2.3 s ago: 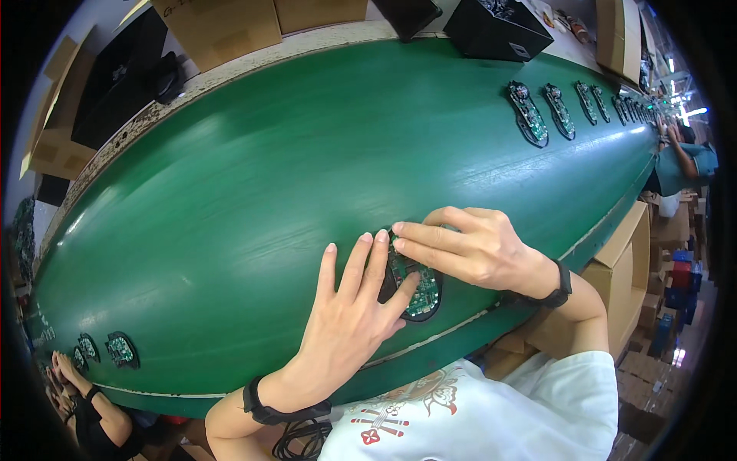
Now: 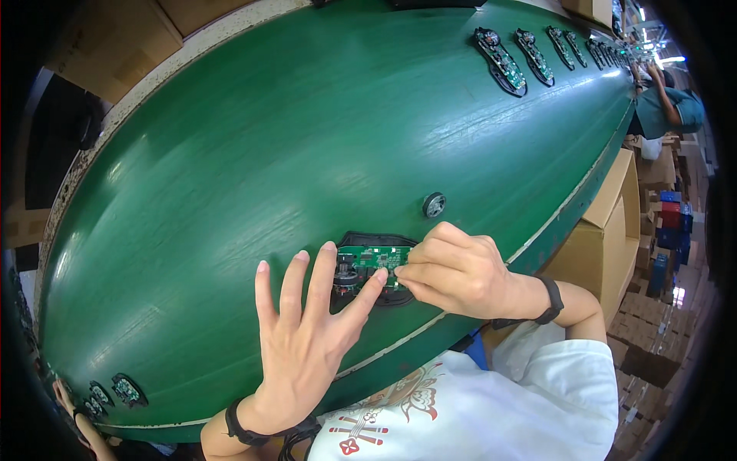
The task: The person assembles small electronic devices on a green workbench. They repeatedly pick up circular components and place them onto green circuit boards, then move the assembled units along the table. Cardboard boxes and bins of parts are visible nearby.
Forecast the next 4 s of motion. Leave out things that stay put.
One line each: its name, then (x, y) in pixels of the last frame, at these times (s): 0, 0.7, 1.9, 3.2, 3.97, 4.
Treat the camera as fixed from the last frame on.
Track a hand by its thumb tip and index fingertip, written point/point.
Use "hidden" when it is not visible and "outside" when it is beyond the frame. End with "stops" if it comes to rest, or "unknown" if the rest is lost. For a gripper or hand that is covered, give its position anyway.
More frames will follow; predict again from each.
black mouse base with green circuit board: (375, 271) (391, 257) (481, 70) (495, 67) stops
black scroll wheel: (346, 280) (364, 261) (470, 43) (482, 39) stops
black scroll wheel: (434, 205) (434, 205) (434, 205) (317, 264) (326, 268) (325, 268)
left hand: (344, 313)/(379, 273) (352, 311)/(387, 271) (308, 310)/(306, 268) (314, 281)/(305, 263) (317, 286)/(297, 265) (316, 286)/(296, 268)
right hand: (409, 279)/(406, 269) (428, 269)/(429, 260) (453, 143)/(460, 106) (330, 281)/(303, 254) (338, 280)/(308, 259) (337, 278)/(308, 258)

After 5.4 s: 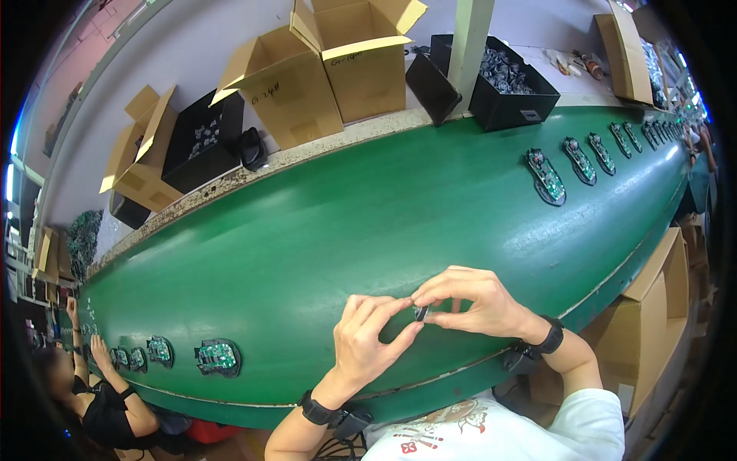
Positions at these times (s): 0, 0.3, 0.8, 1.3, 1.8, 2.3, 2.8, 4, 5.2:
black mouse base with green circuit board: (218, 357) (218, 357) (218, 357) (218, 357) (218, 357) (218, 357) (218, 357) (410, 308) (415, 292)
black scroll wheel: (421, 312) (419, 318) (408, 311) (403, 312) (400, 309) (404, 313) (418, 307) (447, 283) hidden
left hand: (414, 323)/(406, 299) (417, 328)/(408, 304) (406, 320)/(402, 296) (403, 320)/(402, 297) (397, 318)/(395, 297) (401, 318)/(401, 302) (400, 325)/(406, 297) (404, 364)/(418, 318) (412, 347)/(427, 308)
right hand: (431, 319)/(415, 300) (429, 321)/(413, 312) (422, 322)/(408, 290) (418, 318)/(406, 291) (415, 316)/(411, 299) (413, 313)/(402, 297) (413, 319)/(408, 294) (449, 296)/(438, 271) (428, 302)/(414, 281)

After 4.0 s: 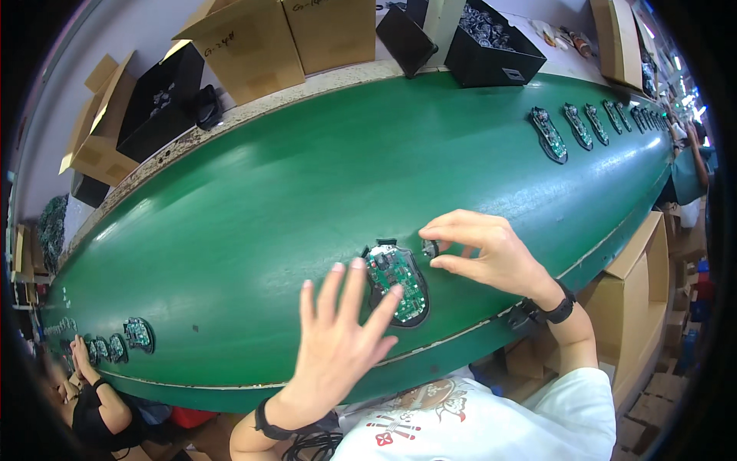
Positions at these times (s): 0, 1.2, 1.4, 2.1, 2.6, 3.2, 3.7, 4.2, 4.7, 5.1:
black mouse base with green circuit board: (396, 282) (403, 268) (409, 264) (410, 252) (421, 252) (431, 245) (436, 239) (443, 235) (466, 240) (526, 134)
black scroll wheel: (431, 248) hidden hidden (395, 220) (405, 232) (421, 227) (426, 222) (434, 219) (490, 152) (519, 115)
left hand: (384, 343)/(399, 289) (392, 322)/(408, 278) (394, 321)/(411, 277) (399, 319)/(416, 275) (382, 309)/(415, 280) (380, 309)/(424, 283) (386, 307)/(430, 281) (388, 305)/(437, 278) (390, 315)/(423, 268) (357, 315)/(368, 268)
right hand: (436, 263)/(422, 233) (409, 270)/(393, 245) (412, 268)/(394, 242) (430, 277)/(412, 244) (459, 269)/(452, 253) (447, 299)/(448, 290) (452, 296)/(450, 286) (463, 296)/(455, 285) (459, 311)/(458, 278) (510, 172)/(520, 157)

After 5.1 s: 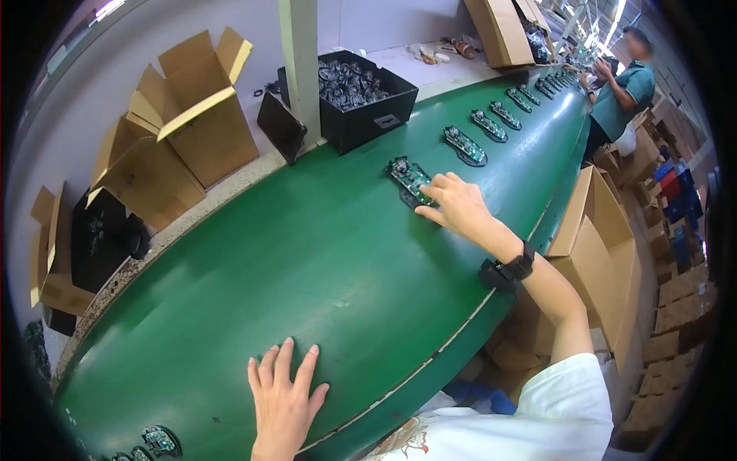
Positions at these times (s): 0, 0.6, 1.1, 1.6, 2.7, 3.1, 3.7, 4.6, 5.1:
black scroll wheel: (401, 169) (412, 158) stops
left hand: (322, 390)/(313, 352) (335, 387)/(319, 351) (326, 383)/(319, 370) (331, 387)/(322, 385) (335, 380)/(315, 396) (335, 378)/(314, 396) (336, 380)/(327, 367) (324, 374)/(322, 372) (312, 371)/(305, 373)
right hand: (419, 213)/(425, 194) (332, 368)/(292, 333) (326, 366)/(313, 356) (329, 370)/(337, 356) (335, 375)/(354, 356) (337, 374)/(358, 355) (331, 375)/(354, 358) (324, 333)/(341, 320) (343, 112)/(353, 85)

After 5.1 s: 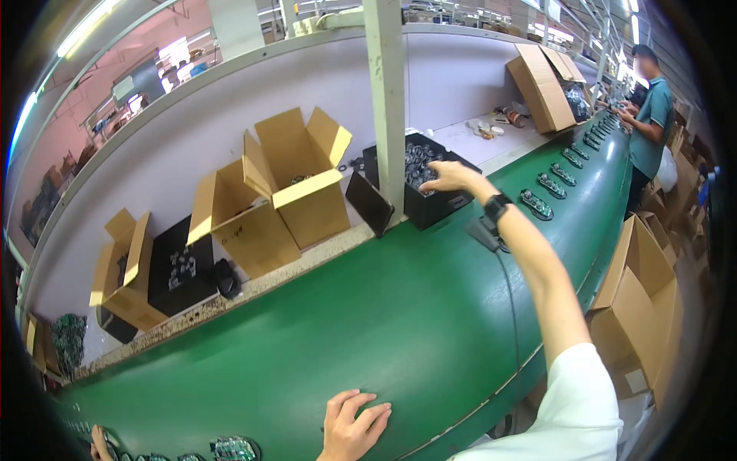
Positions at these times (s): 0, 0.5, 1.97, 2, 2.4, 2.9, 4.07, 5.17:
black mouse base with green circuit board: (236, 449) (236, 449) (236, 449) (236, 449) (236, 449) (258, 445) (407, 399) (417, 386)
black mouse base with green circuit board: outside outside outside outside outside outside (336, 401) (341, 392)
black scroll wheel: hidden hidden hidden hidden (426, 347) (424, 351) (427, 361) (418, 376)
black scroll wheel: hidden hidden hidden hidden (444, 330) (450, 327) hidden (477, 323)
black scroll wheel: hidden hidden hidden hidden (439, 334) (440, 333) hidden (467, 330)
left hand: (388, 408)/(383, 408) (382, 409)/(380, 404) (385, 401)/(385, 397) (386, 400)/(386, 395) (337, 409)/(316, 385) (265, 447)/(221, 432) (420, 442)/(424, 398) (425, 421)/(435, 390)
right hand: (422, 190)/(428, 164) (407, 186)/(421, 174) (416, 189)/(425, 193) (414, 210)/(421, 212) (421, 364)/(414, 342) (431, 363)/(415, 332) (435, 367)/(421, 356) (440, 377)/(418, 369)

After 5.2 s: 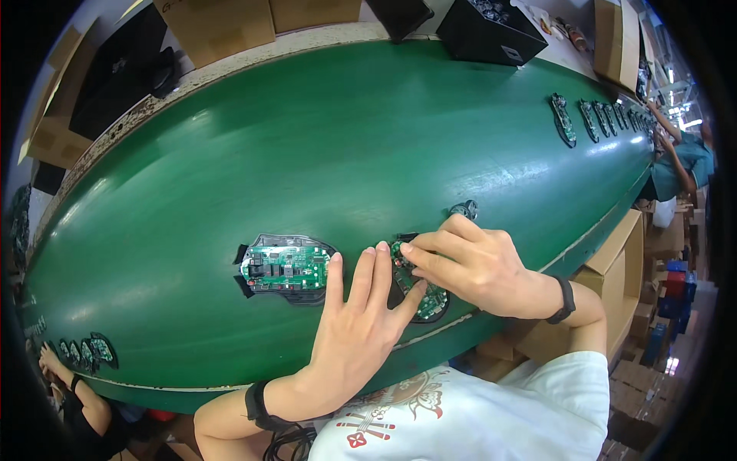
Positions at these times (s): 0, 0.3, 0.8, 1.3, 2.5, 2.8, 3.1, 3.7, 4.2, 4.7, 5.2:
black mouse base with green circuit board: (420, 282) (423, 278) (426, 275) (420, 269) (425, 260) (427, 260) (433, 265) (490, 105) (500, 105) stops
black mouse base with green circuit board: (288, 269) (293, 265) (296, 262) (307, 253) (315, 245) (318, 245) (321, 239) (336, 251) (373, 262) (384, 264) (384, 271)
black scroll wheel: (405, 256) (406, 252) (403, 259) (400, 265) (409, 255) (412, 255) (414, 261) (483, 85) (493, 82) stops
black scroll wheel: (469, 209) (469, 209) (469, 209) (469, 209) (469, 209) (469, 209) (469, 209) (500, 191) (525, 176) (503, 167) (384, 255)
left hand: (389, 322)/(418, 283) (393, 311)/(419, 279) (400, 312)/(425, 275) (376, 307)/(415, 274) (370, 302)/(424, 272) (376, 302)/(429, 271) (356, 310)/(398, 251) (323, 298)/(340, 243) (324, 285)/(378, 262) (359, 312)/(390, 263) (354, 307)/(386, 279)
right hand: (432, 267)/(410, 246) (434, 266)/(411, 240) (436, 267)/(419, 241) (458, 283)/(457, 272) (448, 289)/(450, 279) (445, 297)/(446, 282) (455, 307)/(446, 278) (491, 139)/(494, 122) (521, 171)/(516, 146) (498, 175)/(502, 153) (375, 264)/(382, 239)

